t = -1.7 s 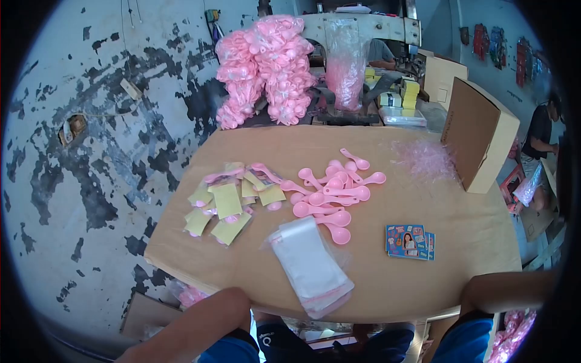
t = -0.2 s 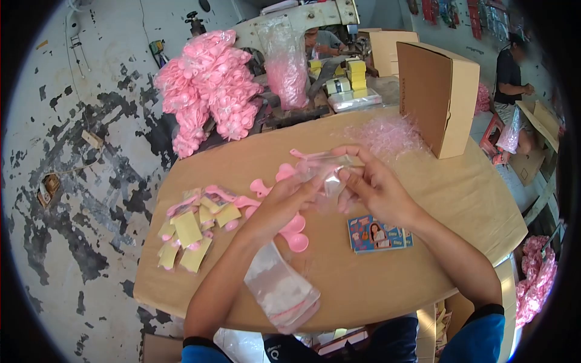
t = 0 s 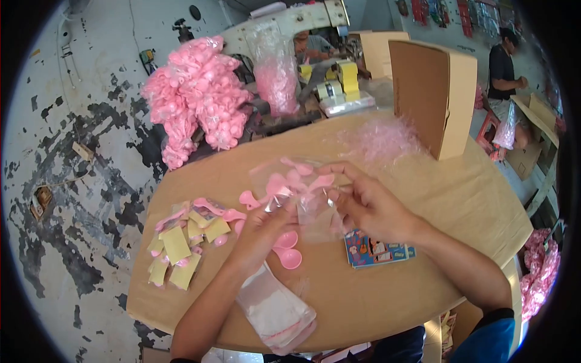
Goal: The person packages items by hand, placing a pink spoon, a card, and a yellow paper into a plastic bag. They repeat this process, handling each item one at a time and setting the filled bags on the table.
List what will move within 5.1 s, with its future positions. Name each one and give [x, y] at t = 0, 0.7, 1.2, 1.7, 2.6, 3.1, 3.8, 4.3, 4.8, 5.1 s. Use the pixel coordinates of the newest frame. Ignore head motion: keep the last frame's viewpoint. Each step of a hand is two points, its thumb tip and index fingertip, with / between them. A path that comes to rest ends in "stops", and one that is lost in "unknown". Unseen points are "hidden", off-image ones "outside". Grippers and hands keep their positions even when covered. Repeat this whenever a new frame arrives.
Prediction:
clear plastic bag: [318, 207] [345, 184] [335, 201] [304, 218] [275, 204] [290, 202] [293, 218] [237, 197] [241, 200] [256, 204]
clear plastic bag: [277, 186] [216, 196] [287, 238] stops
blue picture card with yellow back: [370, 249] [370, 249] [370, 249] [372, 246] [317, 199] [306, 216] [292, 220] [218, 203] [226, 206] [242, 207]
pink plastic spoon: [320, 182] [320, 182] [320, 182] [320, 182] [320, 182] [320, 182] [320, 182] [319, 182] [352, 184] [347, 171]
left hand: [293, 197]/[304, 196] [212, 194]/[201, 218] [238, 214]/[230, 229] [276, 203]/[294, 191] [273, 198]/[275, 185] [283, 204]/[290, 189] [271, 202]/[293, 179] [234, 188]/[236, 174] [248, 192]/[246, 182] [260, 195]/[259, 183]
right hand: [331, 195]/[320, 175] [350, 172]/[340, 155] [338, 188]/[330, 158] [368, 239]/[366, 211] [328, 211]/[319, 207] [318, 225]/[310, 224] [312, 229]/[304, 225] [326, 182]/[321, 174] [356, 194]/[354, 175] [355, 168]/[352, 156]

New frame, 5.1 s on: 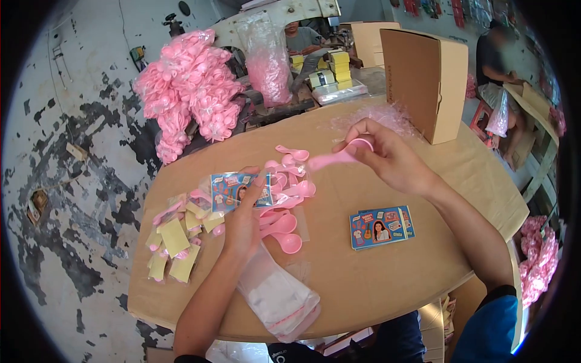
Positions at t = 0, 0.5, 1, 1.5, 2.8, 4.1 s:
clear plastic bag: [254, 189] [258, 191] [262, 190] [267, 196] [315, 210] [342, 262]
blue picture card with yellow back: [241, 191] [244, 193] [250, 191] [258, 196] [312, 222] [345, 274]
pink plastic spoon: [343, 155] [365, 195] [347, 169] [314, 180] [315, 217] [339, 237]
left hand: [258, 179]/[257, 168] [264, 183]/[263, 169] [266, 183]/[265, 168] [272, 190]/[266, 167] [330, 236]/[306, 181] [315, 221]/[318, 203]
right hand: [351, 149]/[348, 138] [347, 182]/[355, 162] [349, 174]/[340, 160] [335, 181]/[319, 175] [329, 198]/[312, 183] [334, 212]/[334, 203]

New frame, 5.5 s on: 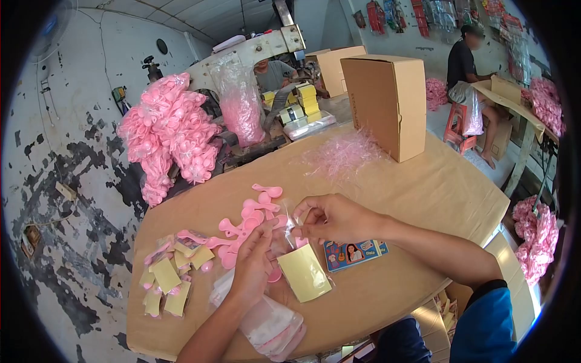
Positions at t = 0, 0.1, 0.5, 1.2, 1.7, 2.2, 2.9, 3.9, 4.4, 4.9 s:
clear plastic bag: [300, 263] [301, 262] [294, 256] [294, 258] [301, 255] [299, 261] [299, 260] [186, 260] stops
clear plastic bag: hidden hidden hidden hidden hidden hidden hidden hidden [263, 247] [270, 258]
blue picture card with yellow back: [304, 273] [304, 273] [297, 264] [297, 264] [304, 261] [301, 265] [301, 265] [186, 260] stops
left hand: [268, 233]/[279, 222] [272, 232]/[282, 222] [272, 232]/[282, 225] [270, 231]/[279, 223] [280, 237]/[284, 223] [276, 244]/[285, 237] [272, 251]/[272, 248] [163, 211]/[163, 212] [274, 258]/[280, 227] [261, 236]/[275, 233]
right hand: [301, 233]/[300, 227] [298, 237]/[300, 231] [296, 231]/[293, 226] [299, 227]/[291, 226] [308, 221]/[290, 217] [316, 230]/[301, 232] [319, 232]/[303, 238] [297, 270]/[277, 266] [309, 228]/[284, 224] [320, 211]/[300, 198]

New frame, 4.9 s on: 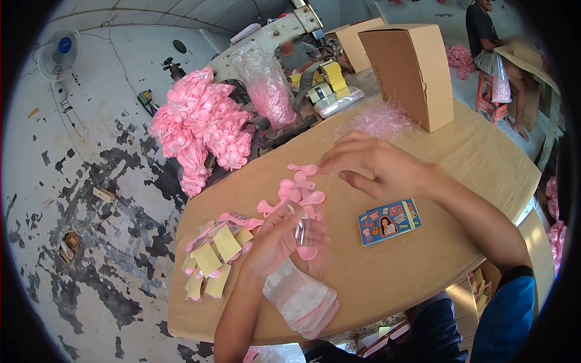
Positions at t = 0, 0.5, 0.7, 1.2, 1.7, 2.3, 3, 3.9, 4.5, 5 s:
clear plastic bag: [302, 233] [284, 210] [289, 205] [266, 197] [272, 192] [276, 203] [235, 202] [253, 206] [279, 211] [270, 222]
blue picture card with yellow back: [384, 223] [383, 224] [365, 201] [324, 191] [321, 208] [309, 209] [217, 211] [239, 211] [263, 216] [264, 223]
pink plastic spoon: hidden hidden hidden [299, 220] [299, 220] [299, 220] [299, 220] [323, 169] [287, 208] [270, 226]
left hand: [293, 212]/[307, 209] [278, 199]/[284, 185] [293, 205]/[293, 190] [275, 199]/[273, 187] [307, 209]/[301, 192] [295, 205]/[300, 185] [251, 200]/[241, 189] [270, 206]/[255, 188] [297, 210]/[282, 190] [310, 219]/[295, 201]
right hand: [349, 183]/[329, 172] [386, 225]/[387, 202] [371, 201]/[376, 193] [336, 192]/[330, 194] [333, 210]/[332, 211] [322, 209]/[315, 213] [319, 201]/[330, 215] [351, 154]/[347, 153] [334, 196]/[327, 192] [318, 222]/[304, 211]

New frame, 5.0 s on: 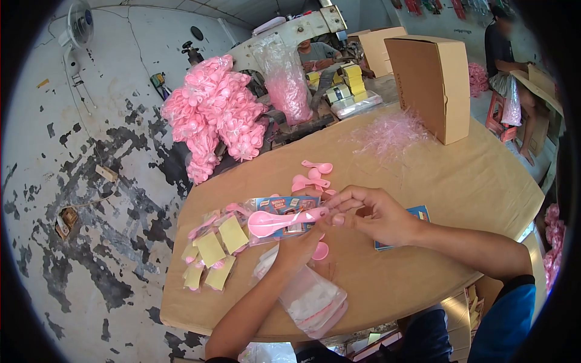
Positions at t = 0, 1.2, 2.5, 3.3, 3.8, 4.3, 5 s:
clear plastic bag: [289, 216] [346, 217] [363, 258] [364, 236] [363, 237] [347, 231] [347, 232]
blue picture card with yellow back: [285, 216] [351, 226] [365, 266] [364, 246] [362, 247] [349, 238] [348, 235]
pink plastic spoon: [283, 221] [336, 201] [357, 236] [353, 218] [350, 217] [334, 208] [334, 204]
left hand: [330, 216]/[315, 196] [358, 235]/[353, 211] [340, 226]/[343, 204] [338, 215]/[339, 201] [339, 215]/[345, 208] [322, 205]/[328, 199] [322, 208]/[330, 198]
right hand: [339, 219]/[325, 207] [354, 175]/[348, 157] [360, 212]/[361, 204] [415, 159]/[413, 159] [404, 153]/[399, 146] [349, 220]/[345, 210] [352, 202]/[340, 197]

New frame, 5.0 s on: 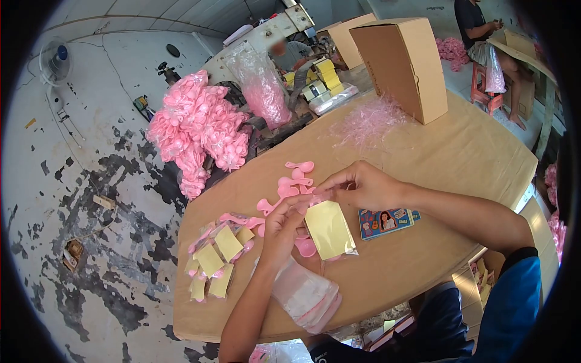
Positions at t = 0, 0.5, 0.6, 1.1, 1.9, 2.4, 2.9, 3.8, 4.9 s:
clear plastic bag: [329, 227] [331, 232] [329, 232] [333, 235] [278, 241] [270, 292] [265, 296] [254, 301] [242, 276]
blue picture card with yellow back: [330, 230] [332, 233] [330, 234] [334, 237] [279, 243] [269, 293] [263, 298] [252, 303] [242, 276]
stack of clear plastic bags: [304, 293] [304, 293] [304, 293] [304, 293] [304, 293] [304, 294] [305, 293] [296, 286] [293, 285]
left hand: [302, 207]/[309, 196] [303, 215]/[312, 209] [301, 215]/[311, 210] [304, 218]/[312, 217] [275, 206]/[264, 211] [305, 216]/[291, 228] [280, 275]/[288, 267] [253, 277]/[252, 268] [233, 256]/[230, 251]
right hand: [328, 197]/[316, 194] [344, 201]/[326, 207] [345, 202]/[326, 210] [350, 204]/[333, 214] [340, 231]/[330, 232] [316, 287]/[322, 268] [319, 272]/[326, 265] [320, 276]/[331, 271] [315, 277]/[327, 269]

